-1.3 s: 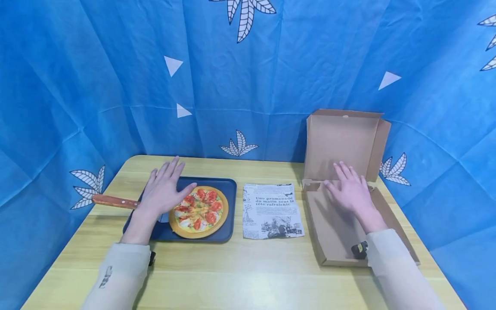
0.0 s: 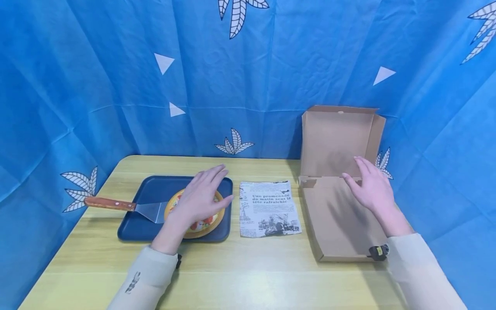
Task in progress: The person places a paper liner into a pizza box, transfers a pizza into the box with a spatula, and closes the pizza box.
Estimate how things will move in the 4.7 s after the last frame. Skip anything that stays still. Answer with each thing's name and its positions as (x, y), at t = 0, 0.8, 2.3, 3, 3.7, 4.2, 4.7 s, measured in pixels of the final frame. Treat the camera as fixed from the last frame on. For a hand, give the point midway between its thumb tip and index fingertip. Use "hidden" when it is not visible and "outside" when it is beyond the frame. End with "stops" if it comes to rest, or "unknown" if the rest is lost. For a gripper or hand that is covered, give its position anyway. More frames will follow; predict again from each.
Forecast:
left hand: (227, 184) (254, 207) (264, 229) (267, 231) (266, 230) (260, 230) (263, 222)
right hand: (348, 165) (363, 179) (380, 204) (381, 209) stops

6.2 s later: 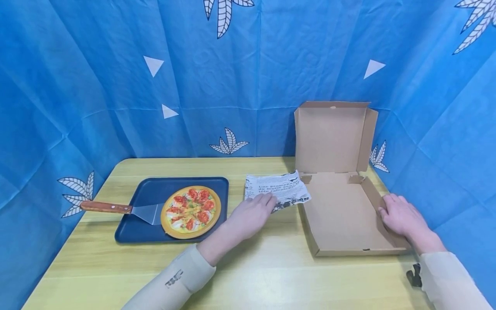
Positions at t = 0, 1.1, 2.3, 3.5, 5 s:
newsprint-patterned paper liner: (275, 191) (305, 191) (337, 199) (338, 206) (336, 210)
left hand: (269, 204) (296, 204) (329, 213) (333, 222) (336, 231)

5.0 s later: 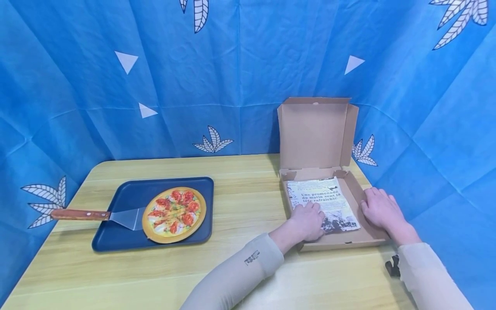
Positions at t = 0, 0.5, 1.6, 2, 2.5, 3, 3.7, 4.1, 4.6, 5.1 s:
left hand: (322, 226) (322, 226) (318, 213) (301, 205) (281, 197) (263, 194) (242, 192) (232, 191) (221, 191) (209, 192)
right hand: (361, 197) (362, 198) (361, 199) (361, 199) (361, 199) (361, 198) (360, 193) (355, 186) (333, 183) (312, 182)

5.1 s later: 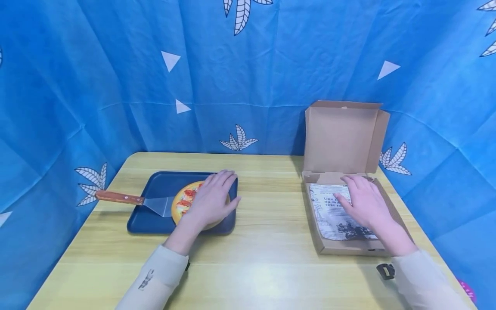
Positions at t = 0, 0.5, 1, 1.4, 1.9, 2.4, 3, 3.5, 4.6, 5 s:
left hand: (235, 188) (222, 188) (207, 189) (196, 190) (184, 192) (174, 195) (163, 202) (157, 207) (141, 204) (138, 209)
right hand: (337, 186) (313, 187) (293, 190) (277, 191) (261, 193) (249, 196) (236, 203) (233, 207) stops

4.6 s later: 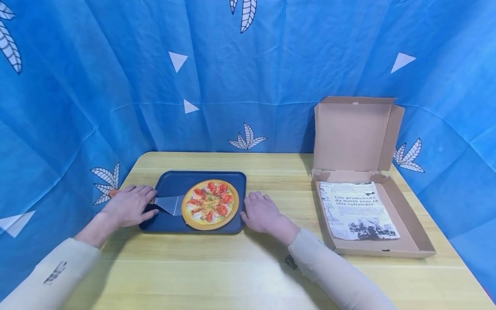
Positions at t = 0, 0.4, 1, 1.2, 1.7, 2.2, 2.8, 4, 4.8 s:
metal spatula with wooden handle: (151, 201) (152, 201) (152, 200) (153, 201) (158, 199) (161, 198) (168, 197) stops
left hand: (153, 203) (150, 207) (149, 207) (150, 207) (154, 205) (157, 205) (166, 203) stops

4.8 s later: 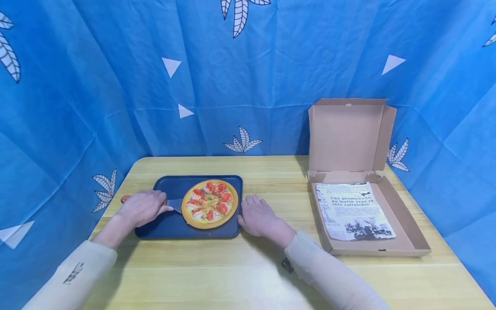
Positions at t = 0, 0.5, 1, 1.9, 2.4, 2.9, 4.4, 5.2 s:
small round pizza: (210, 203) (209, 200) (212, 189) (227, 195) (235, 198) (242, 196) (278, 193) (296, 193)
metal spatula with wooden handle: (164, 202) (162, 202) (165, 198) (179, 195) (187, 193) (196, 192) (229, 190) (248, 189)
left hand: (161, 209) (160, 207) (158, 202) (175, 199) (184, 197) (192, 196) (225, 194) (242, 192)
right hand: (237, 212) (238, 211) (241, 214) (257, 211) (274, 211) (295, 206) (352, 198) (382, 199)

